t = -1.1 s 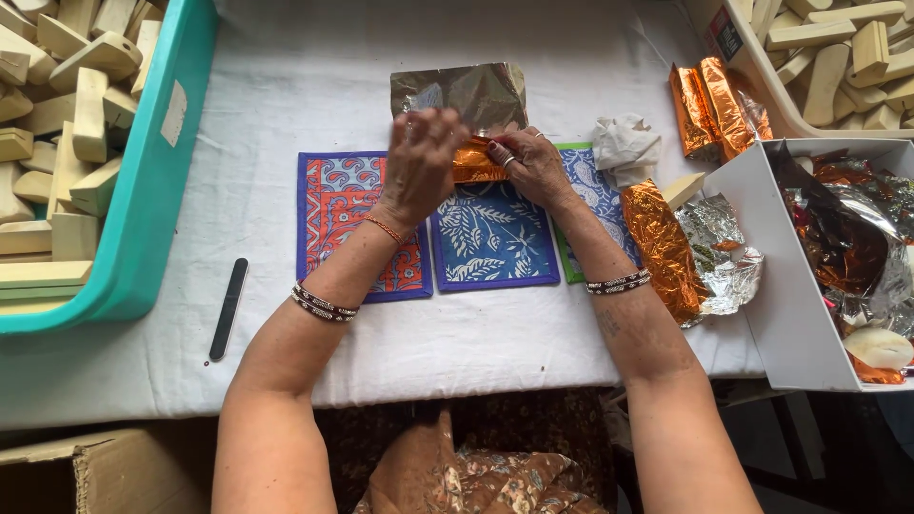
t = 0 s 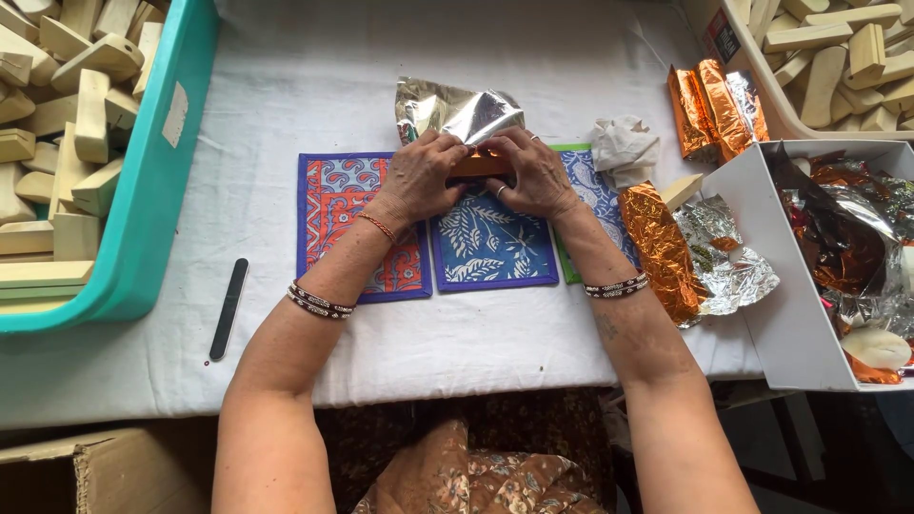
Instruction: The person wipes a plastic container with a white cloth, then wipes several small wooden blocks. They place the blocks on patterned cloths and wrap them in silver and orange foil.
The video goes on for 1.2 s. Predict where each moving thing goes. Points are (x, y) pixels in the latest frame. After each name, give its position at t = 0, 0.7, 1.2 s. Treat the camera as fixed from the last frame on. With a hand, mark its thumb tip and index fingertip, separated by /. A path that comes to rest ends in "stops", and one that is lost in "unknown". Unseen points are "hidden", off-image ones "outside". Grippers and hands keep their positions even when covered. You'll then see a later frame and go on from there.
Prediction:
orange and silver foil sheet: (466, 128) (467, 144) (475, 153)
left hand: (464, 187)/(464, 151) (467, 170)/(457, 156) (467, 156)/(458, 140)
right hand: (488, 183)/(485, 146) (495, 164)/(494, 151) (493, 151)/(493, 145)

